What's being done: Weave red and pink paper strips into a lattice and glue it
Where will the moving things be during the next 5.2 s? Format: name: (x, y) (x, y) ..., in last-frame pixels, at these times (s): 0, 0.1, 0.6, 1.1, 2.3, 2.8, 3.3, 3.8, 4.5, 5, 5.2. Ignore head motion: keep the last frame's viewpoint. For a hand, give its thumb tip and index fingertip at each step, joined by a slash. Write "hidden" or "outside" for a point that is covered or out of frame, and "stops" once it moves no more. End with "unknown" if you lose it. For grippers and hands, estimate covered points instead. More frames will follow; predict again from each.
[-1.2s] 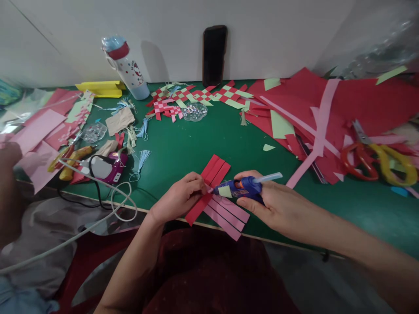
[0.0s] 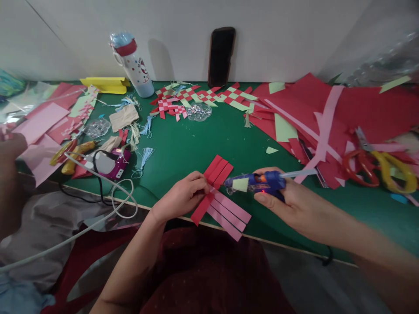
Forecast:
blue hot glue gun: (261, 183) (272, 182) (292, 183) (290, 187) stops
red and pink woven paper strips with long loose ends: (217, 197) (218, 197) (218, 195) (213, 190) (211, 187) (209, 185) (211, 192) (216, 193) (205, 195) stops
left hand: (201, 191)/(209, 197) (201, 192)/(208, 196) (204, 194)/(208, 195) (204, 216)/(208, 202) (205, 218)/(208, 200) (205, 218)/(208, 199) (206, 218)/(208, 193) (219, 225)/(216, 191) (205, 232)/(205, 201) (206, 206)/(206, 204) (206, 203)/(206, 200)
right hand: (253, 190)/(250, 183) (266, 187)/(263, 182) (292, 195)/(292, 171) (239, 208)/(229, 194) (219, 192)/(216, 181) (211, 195)/(209, 183) (249, 207)/(241, 191) (263, 223)/(255, 208) (246, 220)/(238, 208) (238, 185)/(239, 183) (237, 184)/(238, 189)

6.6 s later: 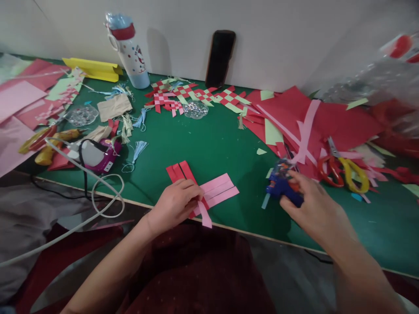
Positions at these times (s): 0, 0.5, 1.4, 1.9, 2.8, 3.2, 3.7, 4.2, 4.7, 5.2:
blue hot glue gun: (284, 183) (248, 210) (234, 204) (235, 205) (233, 208) (231, 207) (235, 207) (232, 207) (235, 209) (230, 210)
right hand: (285, 192)/(288, 170) (243, 217)/(237, 205) (227, 209)/(231, 199) (228, 212)/(233, 202) (230, 214)/(230, 207) (227, 211)/(232, 208) (230, 213)/(233, 205) (229, 214)/(233, 210) (232, 216)/(232, 208) (228, 217)/(229, 211)

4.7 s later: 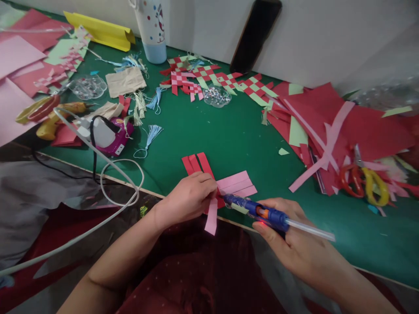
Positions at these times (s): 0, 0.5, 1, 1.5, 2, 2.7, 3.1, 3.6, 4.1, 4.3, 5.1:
blue hot glue gun: (261, 212) (257, 214) (263, 212) (262, 215) (259, 214) (260, 214) (262, 215) (258, 215) (352, 201) (325, 198) (321, 198)
left hand: (210, 192)/(212, 201) (213, 193)/(213, 200) (209, 192)/(212, 201) (211, 194)/(213, 201) (211, 193)/(214, 200) (210, 193)/(213, 200) (210, 194)/(212, 201) (212, 195)/(212, 201) (209, 195)/(218, 190) (210, 196)/(216, 189) (210, 194)/(214, 193)
right hand: (257, 219)/(255, 210) (254, 221)/(254, 214) (260, 217)/(260, 212) (256, 220)/(257, 216) (256, 219)/(255, 215) (256, 218)/(257, 215) (256, 219)/(258, 216) (254, 219)/(254, 215) (331, 212)/(349, 187) (314, 203)/(335, 186) (220, 213)/(217, 196)

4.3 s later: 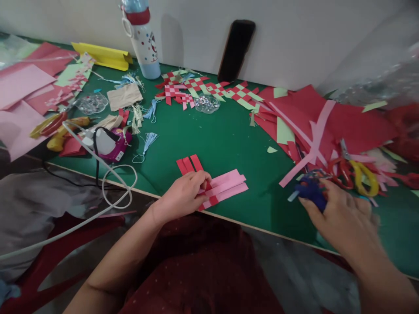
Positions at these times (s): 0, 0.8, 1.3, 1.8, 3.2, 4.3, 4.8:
blue hot glue gun: (313, 190) (309, 191) (309, 191) (309, 191) (309, 191) outside (387, 214)
left hand: (203, 194)/(208, 187) (203, 192)/(207, 191) (204, 191)/(208, 191) (204, 202)/(210, 204) (209, 238)/(215, 204) (198, 209)/(210, 194) (193, 212)/(202, 202)
right hand: (303, 196)/(322, 179) (213, 209)/(211, 194) (225, 202)/(218, 189) (228, 201)/(219, 187) (217, 210)/(219, 179) outside (368, 231)/(388, 218)

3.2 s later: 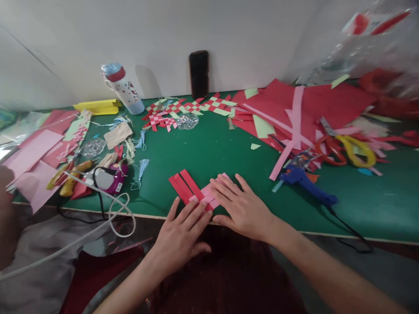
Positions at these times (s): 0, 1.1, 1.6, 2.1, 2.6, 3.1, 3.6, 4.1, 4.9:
blue hot glue gun: (300, 177) outside (394, 182) (341, 195) (348, 193) stops
red and pink woven paper strips with long loose ends: (200, 194) (204, 197) (205, 196) (206, 196) (207, 196) (210, 193) stops
left hand: (212, 248)/(212, 212) (197, 221)/(203, 203) (191, 224)/(197, 213) (197, 232)/(200, 214) (208, 242)/(209, 222) (204, 222)/(202, 199) (217, 217)/(214, 189) (213, 204)/(210, 184) (212, 236)/(216, 197)
right hand: (213, 218)/(209, 187) outside/(409, 195) (373, 204)/(390, 186) (316, 204)/(313, 177) (230, 207)/(220, 192) (233, 226)/(221, 207) (221, 179)/(212, 172) stops

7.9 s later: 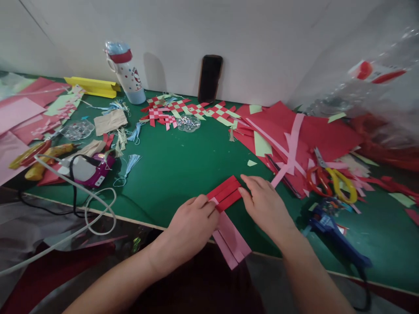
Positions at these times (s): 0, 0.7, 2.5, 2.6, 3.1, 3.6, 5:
blue hot glue gun: (329, 227) (329, 227) hidden (297, 226) (270, 212) (263, 209) (258, 210)
left hand: (217, 222)/(215, 216) (212, 200)/(218, 194) (213, 203)/(219, 204) (213, 203)/(220, 204) (214, 202)/(219, 208) (213, 201)/(218, 209) (211, 205)/(217, 207)
right hand: (242, 187)/(238, 176) (239, 188)/(239, 187) unknown

